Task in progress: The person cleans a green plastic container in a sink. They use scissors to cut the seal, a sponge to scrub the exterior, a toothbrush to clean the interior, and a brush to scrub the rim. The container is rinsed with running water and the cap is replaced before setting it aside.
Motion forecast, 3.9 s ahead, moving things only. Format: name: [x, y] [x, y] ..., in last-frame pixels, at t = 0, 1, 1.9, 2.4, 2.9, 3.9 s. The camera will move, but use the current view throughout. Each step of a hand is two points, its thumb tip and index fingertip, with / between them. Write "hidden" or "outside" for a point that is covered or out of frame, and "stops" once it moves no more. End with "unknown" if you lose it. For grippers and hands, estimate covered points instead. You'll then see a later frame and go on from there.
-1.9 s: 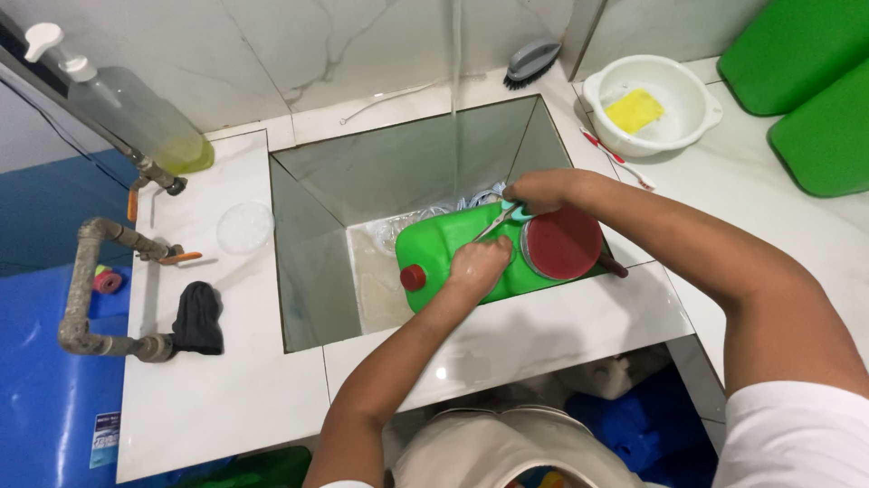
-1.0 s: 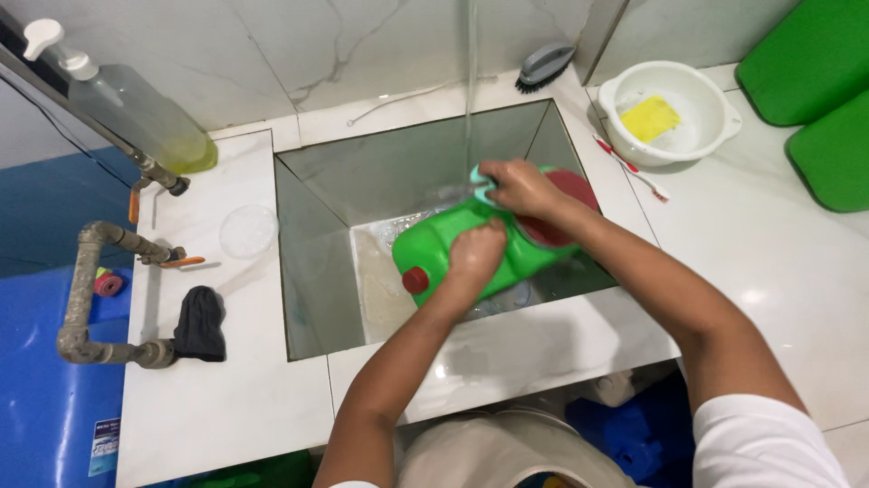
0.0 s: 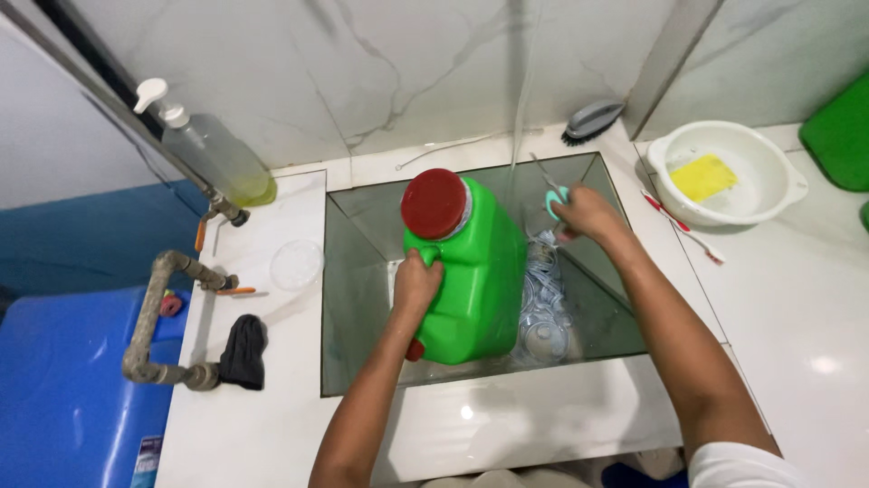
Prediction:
green plastic container: [468, 278] [512, 275] [524, 278] [539, 319] stops
large red cap: [434, 203] [586, 249] [600, 241] [598, 195] [542, 182] [555, 187]
teal-handled scissors: [553, 191] [697, 278] stops
left hand: [437, 262]/[420, 260] [507, 248]/[508, 243] [523, 251]/[523, 249] [580, 257]/[575, 224] [543, 139]/[550, 152] [546, 141]/[541, 166]
right hand: [555, 205]/[570, 214] [557, 283]/[546, 267] [596, 276]/[569, 214] [651, 167]/[587, 167] [542, 174]/[562, 152] [563, 158]/[535, 167]

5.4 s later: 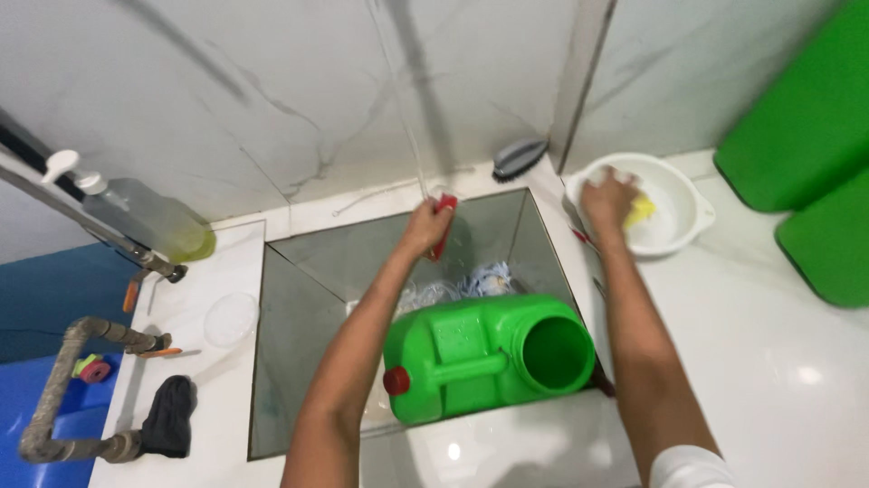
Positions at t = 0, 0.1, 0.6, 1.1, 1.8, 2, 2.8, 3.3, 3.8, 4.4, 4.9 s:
green plastic container: [482, 357] [482, 357] [482, 357] [482, 357] [483, 350] [462, 312] [425, 302] [415, 292] [415, 295] [402, 295] [396, 314]
large red cap: [441, 226] [456, 238] [466, 244] [548, 241] [673, 318] stops
yellow sponge: [638, 210] [621, 198] [466, 210] [441, 167] [426, 205] [434, 202] [455, 213] [395, 295] [404, 321] [416, 354] [422, 283]
left hand: [453, 202]/[445, 205] [458, 200]/[467, 209] [454, 202]/[479, 202] [540, 269]/[546, 252] [499, 381]/[478, 348] [468, 308]/[445, 295] [428, 274]/[411, 282] [405, 278]/[394, 291] [383, 289]/[367, 296] [370, 273]/[372, 288] [343, 313]/[346, 329]
right hand: [578, 174]/[603, 156] [591, 202]/[623, 180] [473, 216]/[476, 191] [430, 173]/[442, 166] [423, 199]/[414, 185] [432, 217]/[437, 213] [476, 219]/[482, 204] [411, 314]/[401, 299] [399, 347]/[391, 345] [426, 353]/[414, 351] [432, 299]/[427, 298]

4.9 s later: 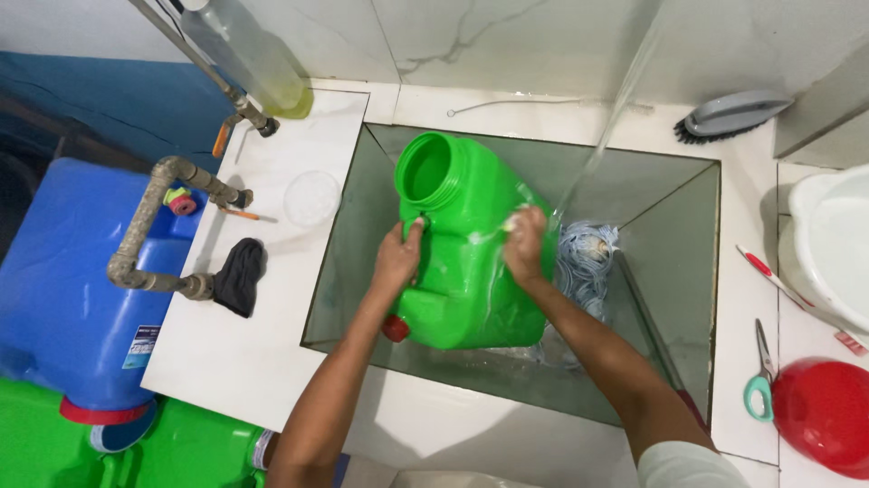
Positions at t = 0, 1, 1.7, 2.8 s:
green plastic container: [472, 244] [458, 251] [480, 263] [483, 270]
yellow sponge: [513, 224] [513, 260] [506, 168] [502, 164]
left hand: [419, 220]/[416, 233] [397, 220]/[398, 240] [413, 237]/[413, 243] [472, 231]/[464, 204]
right hand: [515, 236]/[510, 233] [507, 243]/[508, 238] [521, 165]/[512, 168] [483, 172]/[490, 171]

